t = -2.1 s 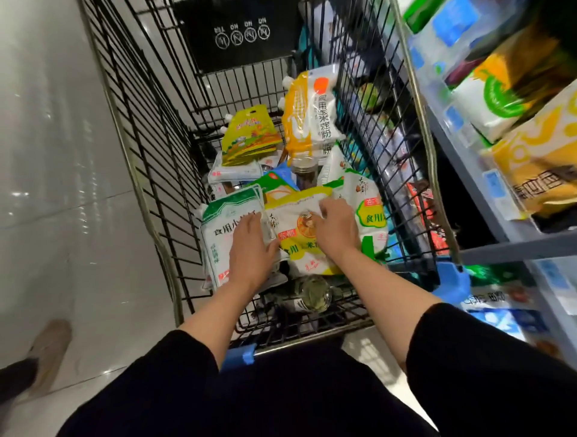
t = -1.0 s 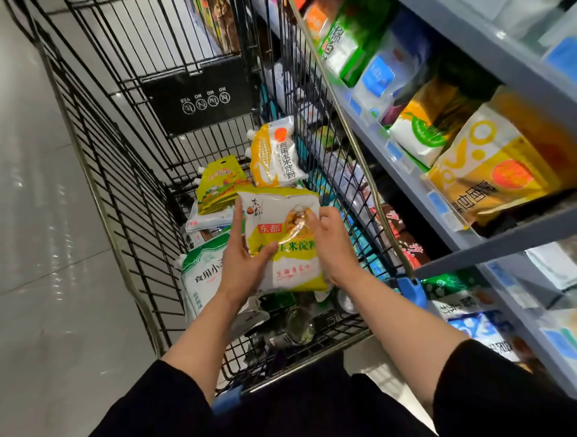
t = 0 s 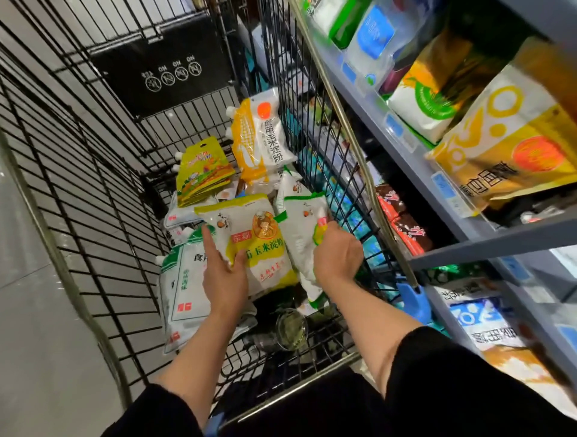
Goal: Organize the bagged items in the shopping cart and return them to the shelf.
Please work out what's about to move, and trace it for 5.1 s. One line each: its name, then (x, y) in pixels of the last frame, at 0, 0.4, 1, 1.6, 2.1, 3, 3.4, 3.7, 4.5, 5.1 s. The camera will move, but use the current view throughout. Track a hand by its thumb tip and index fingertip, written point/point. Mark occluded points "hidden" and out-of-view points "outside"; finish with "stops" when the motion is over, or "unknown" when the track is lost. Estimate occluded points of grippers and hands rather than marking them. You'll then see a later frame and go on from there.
yellow and white corn starch bag: (251, 245) (182, 208) (168, 219) (156, 224) (91, 179) (190, 145) (445, 221) outside hidden hidden
green and white sweet potato starch bag: (305, 239) (224, 239) (234, 245) (235, 241) (181, 214) (237, 157) (417, 264) outside hidden hidden
green and white sweet potato starch bag: hidden (305, 236) (311, 235) (298, 230) (257, 215) (316, 215) outside hidden hidden hidden
left hand: (241, 247)/(208, 224) (202, 248)/(206, 235) (218, 244)/(216, 252) (205, 247)/(202, 242) (138, 218)/(141, 224) (256, 185)/(264, 190) (430, 256)/(406, 268) outside unknown
right hand: (330, 234)/(331, 230) (242, 239)/(243, 243) (283, 233)/(284, 211) (307, 222)/(299, 219) (297, 139)/(295, 139) (354, 148)/(533, 89) outside unknown

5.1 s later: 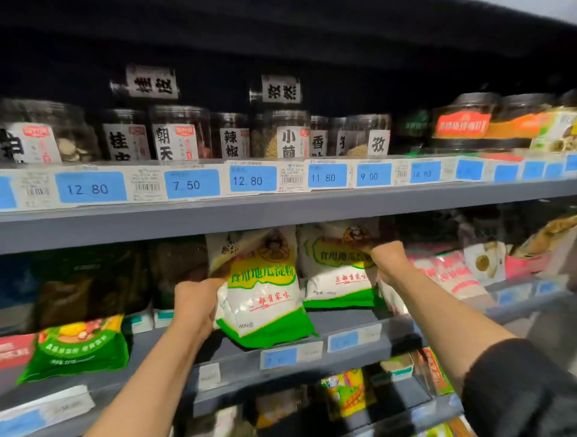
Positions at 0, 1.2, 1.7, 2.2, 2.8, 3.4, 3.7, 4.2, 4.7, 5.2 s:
yellow and white corn starch bag: hidden hidden (259, 278) (263, 277) (277, 266) (280, 262) (284, 264) (275, 265) hidden hidden
green and white sweet potato starch bag: (260, 287) (265, 281) (333, 256) (340, 268) (341, 266) (342, 265) (345, 267) (350, 266) hidden hidden
left hand: (229, 285)/(222, 284) (237, 276)/(237, 279) (238, 278)/(234, 292) (236, 277)/(241, 284) (243, 281)/(236, 278) (288, 305)/(263, 284) (289, 315)/(264, 288) (174, 363)/(159, 322) unknown
right hand: (364, 252)/(363, 247) (267, 291)/(288, 273) (346, 262)/(356, 251) (324, 307)/(344, 253) (334, 314)/(339, 267) (319, 296)/(334, 268) (318, 304)/(331, 268) (192, 364)/(187, 304) unknown

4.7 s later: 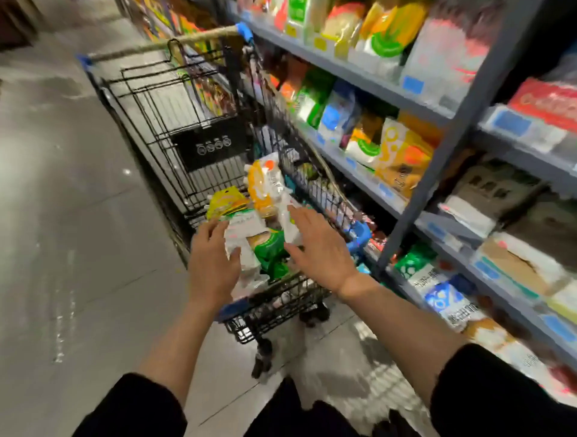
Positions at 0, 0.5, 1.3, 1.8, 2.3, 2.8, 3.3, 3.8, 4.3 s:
white and green baking soda pouch: (243, 261) (243, 261) (237, 251) (233, 205) (215, 229) (214, 236) (220, 220) (185, 208) (133, 213)
white and green baking soda pouch: (245, 225) (245, 225) (245, 225) (247, 225) (248, 224) (249, 227) (254, 192) (225, 215) (178, 228)
white and green edible alkali pouch: hidden hidden hidden (242, 278) (242, 278) (242, 278) (242, 278) (242, 278) (233, 261)
left hand: (237, 250)/(229, 224) (212, 263)/(196, 237) (205, 271)/(197, 247) (229, 211)/(206, 208) (214, 234)/(205, 230) (213, 241)/(205, 237) (213, 219)/(213, 220) (222, 222)/(204, 213) (177, 231)/(149, 219)
right hand: (286, 244)/(291, 207) (251, 247)/(255, 235) (262, 247)/(259, 248) (253, 210)/(253, 208) (257, 223)/(266, 220) (265, 223)/(265, 221) (267, 199)/(266, 191) (246, 223)/(241, 215) (240, 257)/(255, 246)

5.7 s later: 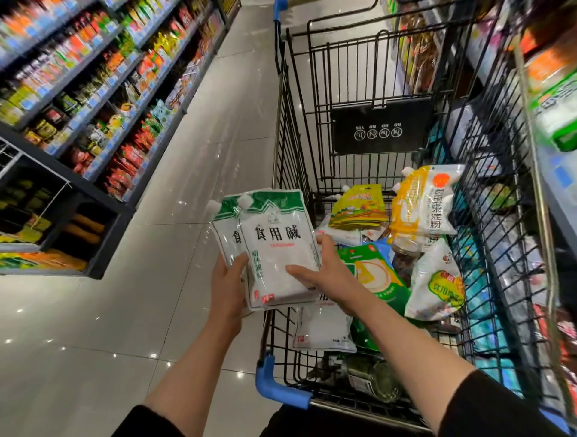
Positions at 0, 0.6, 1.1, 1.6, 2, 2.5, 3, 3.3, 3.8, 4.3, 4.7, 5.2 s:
white and green baking soda pouch: (227, 236) (230, 238) (230, 237) (239, 240) (270, 226) (223, 245) (216, 243) (206, 241) (201, 245) (291, 206) (510, 425) outside
white and green edible alkali pouch: (279, 248) (281, 253) (281, 250) (291, 249) (293, 233) (239, 250) hidden hidden hidden hidden hidden hidden
white and green edible alkali pouch: (323, 324) (329, 312) (329, 311) (401, 195) (345, 238) (277, 255) (274, 252) (265, 251) (259, 253) (346, 249) outside outside
white and green edible alkali pouch: hidden hidden hidden (326, 330) (326, 330) (326, 330) (324, 309) (319, 300) (341, 265) (530, 272) hidden hidden
left hand: (250, 253)/(249, 241) (273, 266)/(259, 247) (273, 266)/(257, 244) (283, 265)/(268, 246) (312, 258)/(297, 236) (269, 276)/(259, 257) (263, 276)/(251, 253) (253, 276)/(242, 253) (245, 276)/(237, 257) (325, 263)/(323, 242) outside outside
right hand: (287, 268)/(305, 242) (343, 308)/(347, 312) (343, 305)/(348, 307) (421, 205)/(432, 201) (332, 255)/(365, 229) (271, 277)/(304, 241) (333, 302)/(348, 281) (319, 329)/(346, 294) (353, 281)/(357, 279) (537, 320)/(574, 291) unknown

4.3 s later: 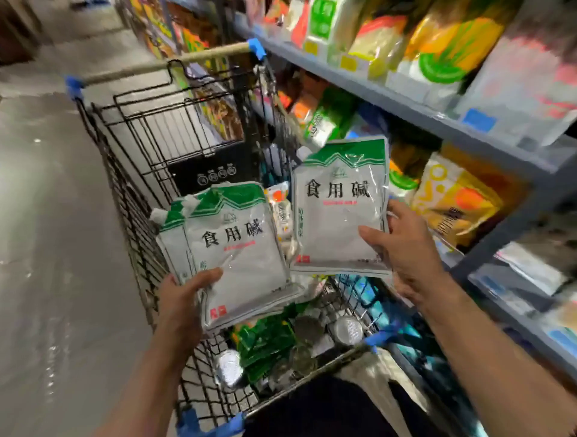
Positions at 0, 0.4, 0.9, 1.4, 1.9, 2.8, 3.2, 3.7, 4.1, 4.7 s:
white and green baking soda pouch: (173, 248) (374, 284) (476, 340) (439, 289) (425, 294) (460, 295) (448, 292) (438, 291) (431, 290) (452, 294)
white and green edible alkali pouch: hidden hidden hidden hidden hidden hidden (527, 327) (518, 320) (511, 314) (542, 326)
white and green edible alkali pouch: (239, 254) outside outside (567, 340) (529, 320) outside outside outside outside outside
white and green edible alkali pouch: (341, 207) outside outside outside (548, 246) (561, 244) (561, 244) hidden hidden hidden
left hand: (228, 273)/(217, 269) (415, 363)/(409, 329) (528, 422)/(504, 379) (478, 334)/(460, 310) (458, 337)/(446, 317) (484, 325)/(484, 319) (478, 322)/(472, 319) unknown
right hand: (358, 231)/(360, 206) outside outside outside (572, 265)/outside (538, 329)/(543, 321) outside unknown

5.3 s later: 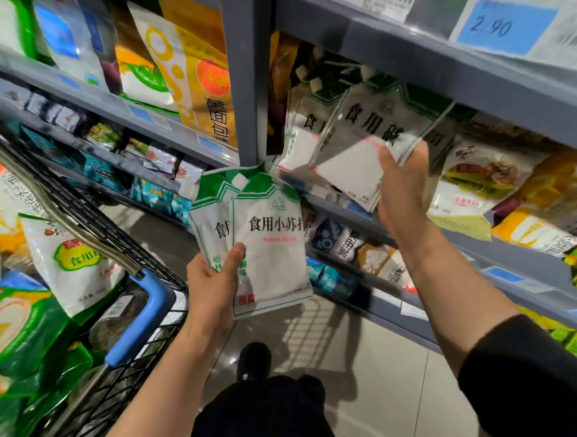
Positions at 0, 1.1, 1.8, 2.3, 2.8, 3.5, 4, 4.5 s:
white and green baking soda pouch: (213, 225) (220, 231) (278, 208) (313, 202) (309, 207) (320, 205) (365, 206) (410, 148)
white and green baking soda pouch: (269, 248) (275, 243) (347, 237) (424, 169) (411, 144) (408, 149) (432, 128) hidden
white and green edible alkali pouch: (379, 140) (333, 125) (371, 130) stops
left hand: (242, 242)/(238, 247) (248, 240)/(243, 257) (307, 234)/(303, 222) (318, 209)/(307, 200) (310, 214)/(312, 205) (321, 214)/(320, 201) (357, 221)/(359, 211) (351, 222)/(357, 169)
right hand: (382, 148)/(395, 143) (329, 166)/(324, 150) (343, 244)/(351, 221) (439, 180)/(453, 176) (425, 163)/(434, 154) (379, 174)/(382, 174) (380, 231)/(390, 217) (416, 170)/(426, 162)

